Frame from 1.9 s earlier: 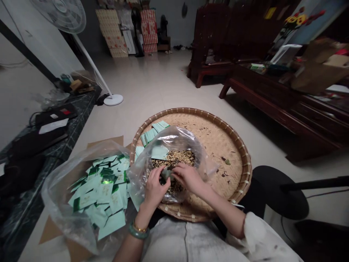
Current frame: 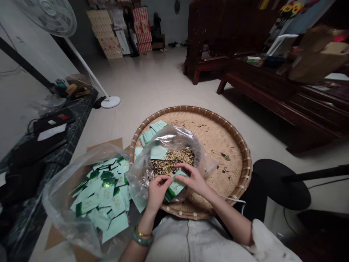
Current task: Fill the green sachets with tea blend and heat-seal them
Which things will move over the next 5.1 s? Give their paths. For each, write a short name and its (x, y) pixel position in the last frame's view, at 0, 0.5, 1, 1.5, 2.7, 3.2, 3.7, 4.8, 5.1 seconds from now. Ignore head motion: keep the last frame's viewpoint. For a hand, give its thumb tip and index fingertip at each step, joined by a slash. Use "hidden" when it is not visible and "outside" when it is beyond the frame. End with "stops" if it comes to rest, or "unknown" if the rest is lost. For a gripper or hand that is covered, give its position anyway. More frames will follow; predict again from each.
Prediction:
green tea sachet: (176, 185) (175, 185) (174, 185) (172, 191) (167, 179) (171, 184) stops
black handheld heat sealer: (191, 186) (191, 186) (191, 186) (191, 186) (193, 170) (183, 173) (183, 171) stops
left hand: (172, 179)/(171, 180) (171, 179)/(170, 182) (183, 190)/(181, 188) (177, 192)/(179, 186) (175, 181)/(172, 180) (180, 187)/(177, 185) (168, 180)/(171, 192) stops
right hand: (175, 177)/(174, 170) (180, 170)/(180, 166) (175, 174)/(178, 177) (185, 198)/(179, 193) (191, 173)/(187, 165) (184, 177)/(180, 170) (185, 175)/(181, 171) (182, 171)/(182, 178) (184, 169)/(185, 177)

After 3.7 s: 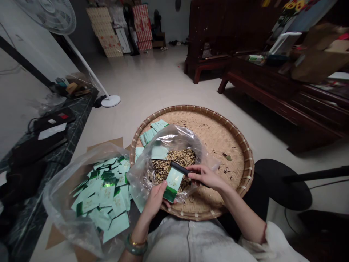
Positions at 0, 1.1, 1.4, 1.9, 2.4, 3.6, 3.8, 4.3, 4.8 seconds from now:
green tea sachet: hidden hidden hidden hidden hidden (157, 152) (157, 152) (172, 181) (174, 184)
left hand: (170, 181)/(173, 192) (169, 182)/(173, 194) (169, 182)/(173, 195) (169, 182)/(174, 195) (165, 182)/(169, 193) (127, 186)/(140, 171) (139, 181)/(145, 170) (172, 183)/(171, 185) (173, 185)/(173, 183)
right hand: (186, 175)/(183, 172) (183, 172)/(183, 178) (186, 170)/(187, 178) (184, 173)/(188, 180) (188, 169)/(189, 170) (159, 156)/(159, 158) (160, 156)/(159, 157) (177, 174)/(173, 163) (178, 176)/(171, 167)

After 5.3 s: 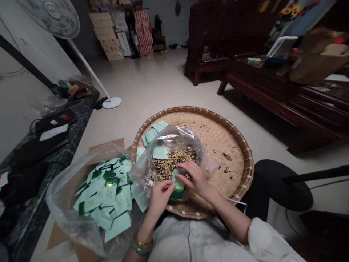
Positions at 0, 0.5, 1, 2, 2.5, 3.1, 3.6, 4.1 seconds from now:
green tea sachet: (178, 184) (178, 188) (175, 181) (179, 180) (174, 180) (168, 176) (167, 175) (169, 174)
left hand: (176, 185)/(177, 184) (177, 186)/(178, 186) (170, 183)/(172, 181) (175, 186)/(178, 170) (174, 183)/(175, 172) (168, 180)/(166, 170) (167, 180)/(165, 170) (169, 178)/(167, 167)
right hand: (179, 176)/(175, 168) (182, 176)/(177, 170) (182, 175)/(180, 177) (179, 176)/(181, 186) (183, 168)/(181, 181) (174, 165)/(166, 154) (174, 160)/(168, 158) (176, 162)/(175, 157)

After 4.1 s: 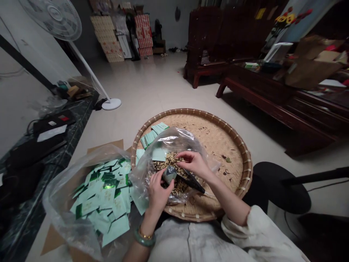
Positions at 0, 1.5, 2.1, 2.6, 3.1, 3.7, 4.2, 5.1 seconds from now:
green tea sachet: (169, 175) (169, 178) (169, 178) (168, 178) (170, 177) (170, 179) (169, 184) (179, 186)
left hand: (169, 179)/(167, 169) (170, 181)/(168, 170) (169, 180)/(167, 170) (169, 181)/(167, 170) (171, 181)/(169, 169) (171, 182)/(169, 171) (173, 184)/(169, 173) (179, 189)/(178, 182)

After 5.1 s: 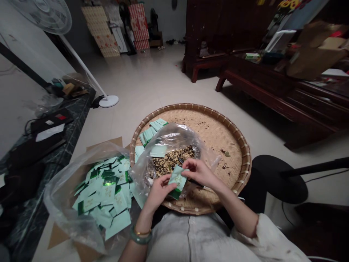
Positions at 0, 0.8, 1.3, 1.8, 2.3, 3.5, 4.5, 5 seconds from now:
green tea sachet: (177, 182) (178, 187) (178, 188) (173, 179) (173, 180) (173, 181) (170, 178) (180, 187)
black handheld heat sealer: (182, 161) (182, 161) (184, 165) (185, 169) (189, 170) (188, 169) (191, 163) (202, 171)
left hand: (178, 185)/(177, 178) (176, 179)/(173, 180) (182, 184)/(181, 176) (180, 181)/(177, 175) (181, 184)/(177, 180) (170, 177)/(174, 183) (167, 176)/(173, 181) (177, 182)/(181, 191)
right hand: (180, 173)/(182, 170) (175, 171)/(176, 176) (176, 167)/(177, 173) (191, 178)/(187, 166) (192, 171)/(186, 167) (191, 169)/(192, 175) (190, 165)/(190, 172) (182, 168)/(181, 171)

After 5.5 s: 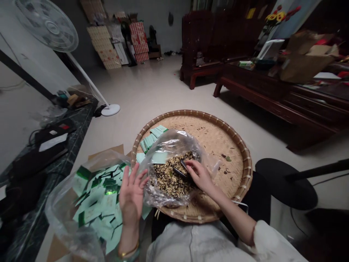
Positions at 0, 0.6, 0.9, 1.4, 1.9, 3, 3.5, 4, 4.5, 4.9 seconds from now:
small stack of empty green sachets: (159, 158) (159, 158) (159, 158) (159, 158) (159, 158) (159, 158) (166, 161) (173, 165) (175, 146) (176, 148)
left hand: (126, 187)/(128, 165) (155, 151)/(158, 152) (156, 140)/(156, 143) (158, 146)/(157, 146) (154, 137)/(152, 147) (157, 143)/(154, 136) (161, 163)/(163, 160) (171, 174)/(172, 168) (161, 160)/(159, 150) (168, 161)/(165, 153)
right hand: (187, 166)/(184, 164) (189, 145)/(188, 147) (193, 131)/(193, 139) (186, 141)/(188, 140) (190, 131)/(192, 141) (189, 140)/(188, 133) (183, 173)/(179, 171) (174, 165)/(172, 167) (183, 149)/(181, 147) (185, 151)/(181, 149)

